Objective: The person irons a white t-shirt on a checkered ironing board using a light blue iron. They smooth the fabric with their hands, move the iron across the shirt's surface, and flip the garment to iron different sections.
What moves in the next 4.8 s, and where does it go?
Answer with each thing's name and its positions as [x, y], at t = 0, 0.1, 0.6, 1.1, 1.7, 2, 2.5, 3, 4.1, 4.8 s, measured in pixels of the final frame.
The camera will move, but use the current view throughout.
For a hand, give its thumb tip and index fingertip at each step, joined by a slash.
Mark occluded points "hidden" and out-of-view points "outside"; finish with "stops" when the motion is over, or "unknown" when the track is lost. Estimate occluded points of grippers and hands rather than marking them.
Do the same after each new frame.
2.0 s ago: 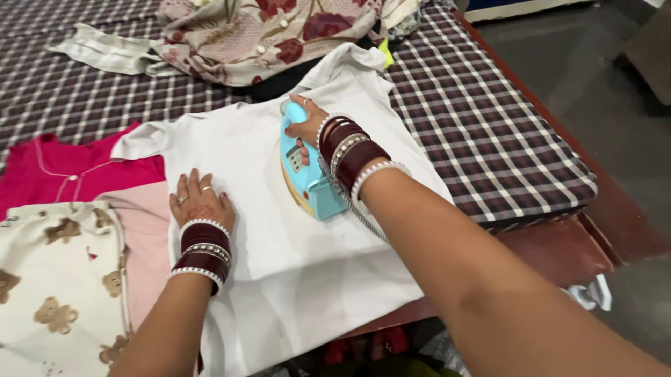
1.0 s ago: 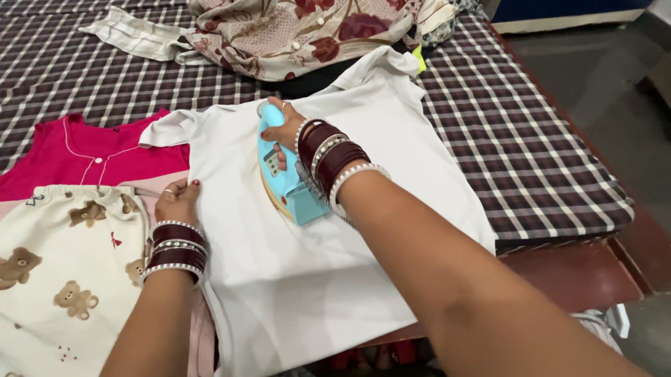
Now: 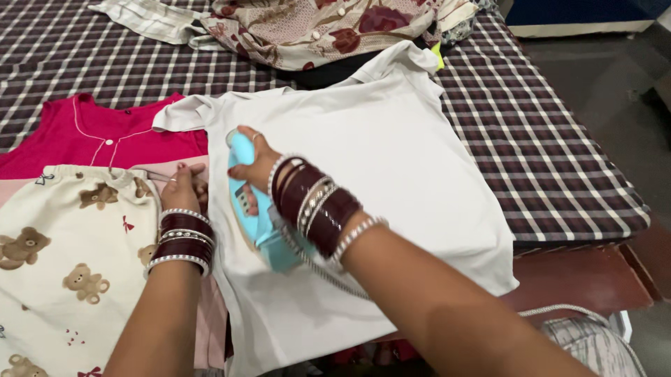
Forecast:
light blue iron: [258, 207] [253, 213] [284, 212] [343, 191] [379, 197] [396, 200] [436, 176] [451, 179] [440, 209] [391, 189]
white t-shirt: [346, 199] [346, 200] [361, 200] stops
left hand: [182, 167]/[201, 171] [180, 169]/[201, 173] [202, 159]/[214, 160] [269, 167]/[272, 159] [314, 187]/[298, 164] [321, 191]/[302, 167] [357, 189]/[340, 161] [382, 176]/[364, 150] [360, 161]/[343, 142] [331, 153]/[322, 141]
right hand: [232, 173]/[243, 129] [228, 178]/[243, 135] [258, 178]/[259, 135] [331, 156]/[337, 116] [371, 163]/[380, 124] [391, 169]/[396, 127] [437, 146]/[444, 105] [455, 149]/[461, 112] [430, 185]/[432, 135] [375, 155]/[385, 114]

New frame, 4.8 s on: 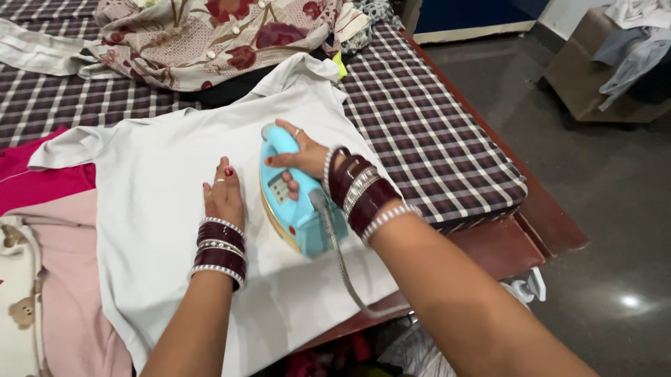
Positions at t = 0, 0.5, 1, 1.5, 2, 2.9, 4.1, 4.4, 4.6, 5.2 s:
light blue iron: [295, 196] [288, 191] [334, 197] [358, 188] [348, 152] [370, 159] [441, 140] stops
white t-shirt: [246, 209] [246, 209] [246, 209] [246, 209] [246, 209] [246, 209] [246, 209] [246, 209] [246, 209] [241, 224]
left hand: [228, 169]/[224, 157] [230, 168]/[226, 158] [263, 178]/[251, 166] [281, 187]/[251, 162] [297, 184]/[277, 161] [313, 181]/[287, 156] [313, 186]/[293, 162] [232, 198]/[217, 178] [172, 211]/[148, 195] [121, 228]/[137, 212]
right hand: [268, 165]/[280, 123] [263, 158]/[260, 115] [327, 172]/[312, 129] [352, 164]/[340, 122] [340, 124]/[336, 90] [363, 134]/[359, 97] [363, 171]/[350, 155] [341, 173]/[343, 152] [344, 171]/[337, 149] [359, 177]/[346, 161]

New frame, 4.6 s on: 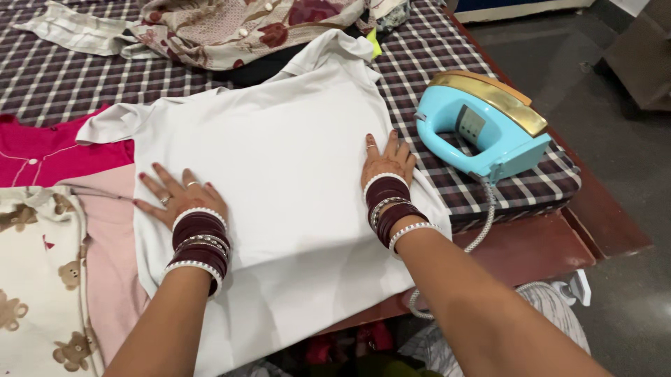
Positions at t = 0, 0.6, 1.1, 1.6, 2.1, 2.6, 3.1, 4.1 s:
white t-shirt: [283, 188] [276, 203] [284, 217] [276, 212] [276, 212] [285, 185] [290, 184] [302, 177]
left hand: [208, 189]/[187, 173] [163, 202]/[177, 188] [160, 252]/[144, 253] [280, 193]/[263, 164] [313, 155]/[300, 128] [323, 110]/[312, 91] [318, 97]/[319, 90] [389, 116]/[365, 100]
right hand: [377, 158]/[371, 135] [393, 164]/[380, 147] [406, 206]/[416, 196] [343, 171]/[346, 143] [338, 161]/[347, 130] [334, 158]/[343, 126] [337, 155]/[345, 126] [340, 153]/[349, 129]

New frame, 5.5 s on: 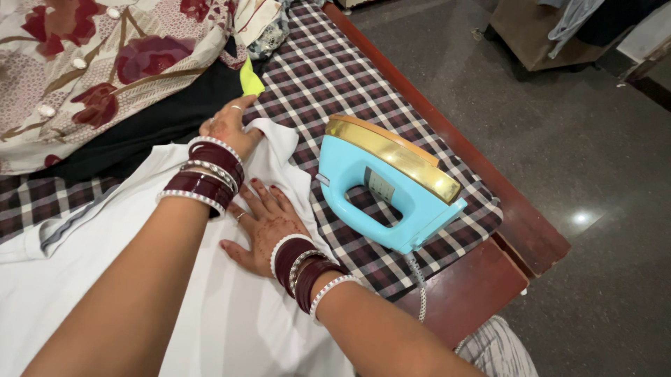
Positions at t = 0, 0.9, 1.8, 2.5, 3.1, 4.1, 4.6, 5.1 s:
light blue iron: [390, 185] [390, 185] [390, 185] [390, 185] [390, 185] [400, 193] [355, 256] [311, 236]
white t-shirt: [178, 288] [158, 322] [162, 304] [178, 300] stops
left hand: [261, 134]/[253, 99] [221, 195]/[201, 167] [211, 188]/[190, 160] [223, 190]/[197, 165] [216, 195]/[198, 168] [230, 235]/[201, 206] [226, 233]/[202, 205] [227, 225]/[203, 195]
right hand: [224, 243]/[232, 199] [235, 239]/[233, 200] [263, 169]/[248, 121] [298, 102]/[298, 87] [231, 215]/[243, 176] [354, 225]/[348, 186] [340, 208]/[352, 200] [304, 181]/[308, 139]

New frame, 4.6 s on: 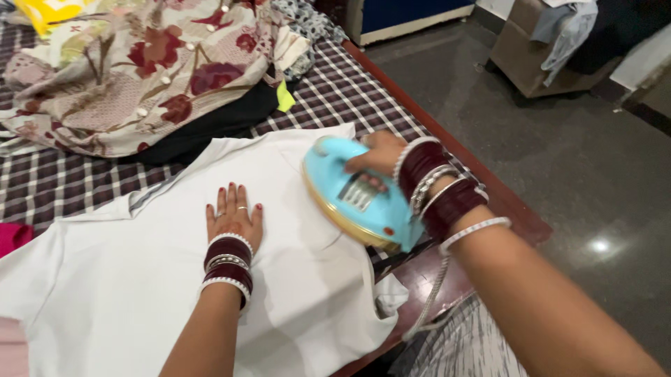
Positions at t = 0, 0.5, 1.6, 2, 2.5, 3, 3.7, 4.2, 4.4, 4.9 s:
light blue iron: [360, 195] [327, 193] [295, 192] [291, 181] [294, 178] [279, 180] [247, 177] [232, 180] [231, 170] [221, 198]
white t-shirt: [204, 267] [204, 267] [204, 267] [204, 267] [204, 267] [229, 270] [217, 287] stops
beige and maroon floral cloth: [142, 82] [142, 82] [142, 82] [169, 76] [187, 75] [89, 114] stops
left hand: [258, 207]/[240, 186] [259, 201]/[241, 179] [222, 164]/[209, 160] [215, 127]/[200, 131] [228, 140]/[215, 137] [219, 153]/[206, 153] [170, 219]/[154, 202] [168, 212]/[149, 194] [168, 212]/[150, 193] [162, 215]/[146, 196]
right hand: [349, 171]/[357, 168] [322, 157]/[325, 130] [279, 162]/[279, 130] [277, 156]/[278, 125] [284, 154]/[284, 123] [260, 159]/[248, 127] [230, 151]/[222, 118] [211, 151]/[206, 117] [210, 144]/[203, 107] [200, 161]/[213, 166]

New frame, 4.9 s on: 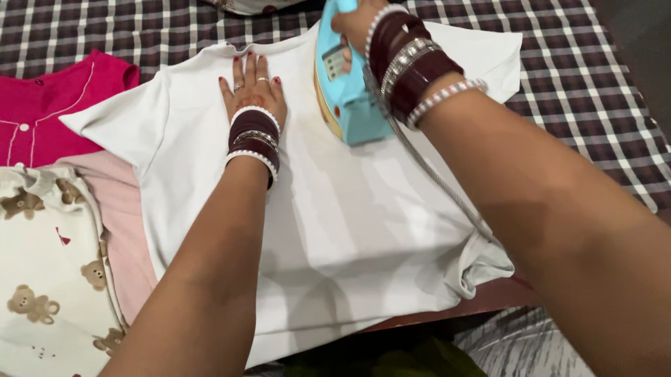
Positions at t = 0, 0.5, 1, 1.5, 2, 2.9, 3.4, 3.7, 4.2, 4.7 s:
light blue iron: [347, 75] [346, 95] [339, 77] [333, 129] [299, 91] [250, 113] [249, 123] [249, 141] [222, 101] [216, 154]
white t-shirt: [309, 178] [309, 178] [309, 178] [309, 178] [314, 167] [323, 158] [320, 162] [324, 169] [328, 162] [332, 167]
left hand: [275, 82]/[261, 58] [268, 77]/[261, 62] [274, 95]/[264, 71] [224, 80]/[209, 54] [199, 64]/[190, 60] [142, 94]/[132, 82] [153, 119]/[121, 141] [120, 121]/[108, 130] [131, 118]/[122, 117] [114, 108]/[118, 114]
right hand: [337, 22]/[344, 35] [332, 65]/[325, 12] [319, 38]/outside [313, 101]/[294, 50] [277, 60]/[262, 13] [224, 72]/[216, 26] [220, 89]/[206, 41] [213, 109]/[196, 60] [182, 61]/[178, 16] [171, 118]/[164, 64]

